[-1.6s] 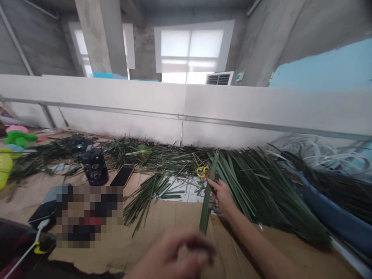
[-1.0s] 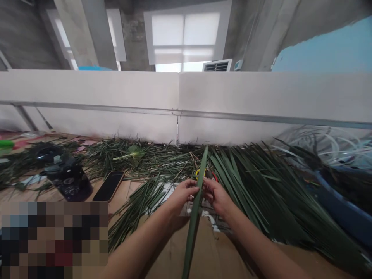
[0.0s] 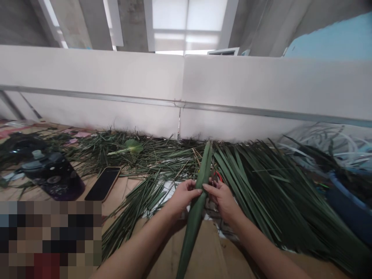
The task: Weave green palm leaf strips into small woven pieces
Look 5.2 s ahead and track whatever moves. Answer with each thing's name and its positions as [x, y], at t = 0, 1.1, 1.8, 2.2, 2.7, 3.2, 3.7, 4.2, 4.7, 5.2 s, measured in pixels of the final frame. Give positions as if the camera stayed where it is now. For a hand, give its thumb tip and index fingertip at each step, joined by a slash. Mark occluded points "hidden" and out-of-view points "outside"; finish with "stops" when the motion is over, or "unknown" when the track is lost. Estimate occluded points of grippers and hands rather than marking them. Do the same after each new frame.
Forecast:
long green palm leaf: [199, 200] [201, 202] [204, 190] [207, 182] [211, 175] [215, 175] [209, 180] [207, 185] [206, 187] [203, 189]
left hand: [207, 192]/[201, 188] [208, 201]/[207, 196] [208, 200]/[207, 196] [207, 201]/[205, 197] [207, 199]/[204, 196] [206, 200]/[203, 197] [209, 196]/[203, 195] [209, 196]/[205, 195] [208, 193]/[202, 195] [209, 188]/[203, 190]
right hand: [203, 185]/[203, 180] [206, 181]/[210, 180] [206, 182]/[207, 180] [206, 181]/[207, 178] [205, 183]/[206, 180] [212, 176]/[213, 177] [209, 178]/[210, 178] [210, 178]/[212, 179] [214, 174]/[221, 182] [211, 177]/[213, 180]

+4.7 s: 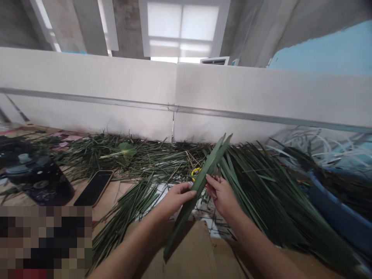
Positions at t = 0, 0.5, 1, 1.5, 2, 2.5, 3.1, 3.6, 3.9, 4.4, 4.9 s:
long green palm leaf: [198, 188] [195, 190] [180, 171] [168, 184] [202, 180] [200, 177] [200, 182] [198, 183] [197, 190] [195, 191] [198, 200]
left hand: [200, 194]/[194, 196] [200, 189]/[195, 191] [171, 176]/[171, 178] [155, 179]/[160, 183] [193, 157]/[192, 145] [201, 189]/[192, 193] [201, 191]/[192, 194] [199, 194]/[191, 194] [198, 198]/[191, 198] [201, 194]/[192, 195] [201, 203]/[192, 203]
right hand: [205, 175]/[212, 183] [202, 178]/[204, 181] [224, 164]/[222, 163] [212, 178]/[204, 174] [201, 183]/[200, 183] [198, 186]/[196, 183] [196, 188]/[195, 183] [196, 189]/[195, 184] [200, 185]/[200, 182] [196, 187]/[196, 182] [210, 177]/[210, 175]

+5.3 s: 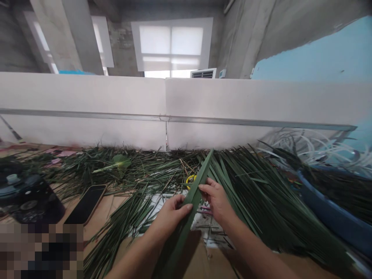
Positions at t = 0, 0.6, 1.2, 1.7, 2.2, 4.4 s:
long green palm leaf: [187, 215] [186, 216] [189, 218] [192, 220] [191, 222] [185, 222]
left hand: [195, 207]/[188, 208] [195, 213]/[187, 212] [198, 213]/[190, 210] [199, 222]/[192, 218] [201, 220]/[194, 214] [185, 201]/[182, 207]
right hand: [198, 186]/[198, 183] [197, 186]/[199, 185] [194, 189]/[196, 186] [198, 185]/[201, 185] [194, 189]/[197, 185] [186, 199]/[185, 199]

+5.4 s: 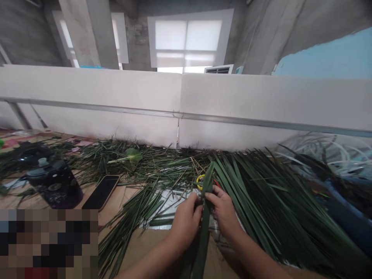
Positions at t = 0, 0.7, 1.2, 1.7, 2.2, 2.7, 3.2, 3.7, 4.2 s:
left hand: [199, 207]/[200, 209] [205, 206]/[201, 208] [203, 197]/[195, 204] [207, 208]/[199, 206] [202, 203]/[197, 204] [202, 201]/[195, 201] [202, 204]/[196, 207] [199, 199]/[193, 202] [201, 203]/[194, 205]
right hand: [203, 194]/[203, 191] [207, 188]/[208, 188] [200, 192]/[201, 193] [204, 189]/[203, 188] [201, 190]/[202, 191] [197, 195]/[197, 192] [198, 194]/[198, 192] [196, 197]/[195, 193] [197, 197]/[198, 192]

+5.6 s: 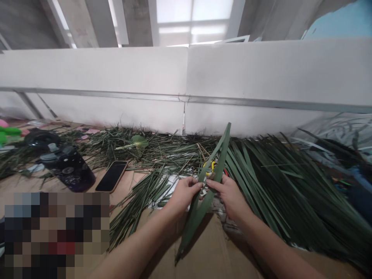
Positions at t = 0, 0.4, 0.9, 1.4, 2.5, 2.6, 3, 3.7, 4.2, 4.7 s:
left hand: [209, 182]/[199, 187] [206, 183]/[199, 186] [205, 187]/[201, 188] [204, 183]/[199, 186] [205, 183]/[198, 184] [205, 182]/[198, 184] [206, 186]/[199, 187] [206, 182]/[198, 186] [205, 181]/[195, 183] [206, 192]/[199, 188]
right hand: [205, 180]/[206, 178] [203, 182]/[202, 178] [203, 182]/[204, 177] [204, 181]/[204, 177] [201, 182]/[200, 179] [200, 183]/[199, 180] [201, 183]/[202, 180] [200, 184]/[198, 183] [202, 180]/[202, 178] [203, 179]/[203, 178]

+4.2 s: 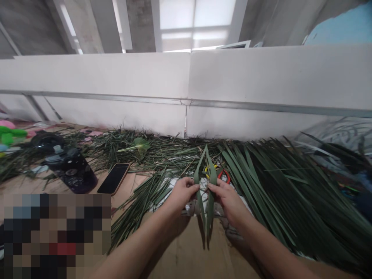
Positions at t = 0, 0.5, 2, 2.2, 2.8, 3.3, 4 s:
long green palm leaf: [205, 188] [207, 188] [250, 160] [252, 155] [213, 160] [214, 170] [212, 171]
left hand: [207, 185]/[197, 187] [209, 196]/[201, 192] [187, 151]/[187, 138] [196, 160]/[201, 160] [206, 179]/[199, 183] [213, 193]/[205, 195] [212, 195]/[204, 196]
right hand: [205, 184]/[204, 182] [206, 182]/[205, 182] [289, 178]/[276, 172] [299, 168]/[288, 168] [262, 153]/[243, 156] [211, 184]/[211, 185] [208, 189]/[209, 191]

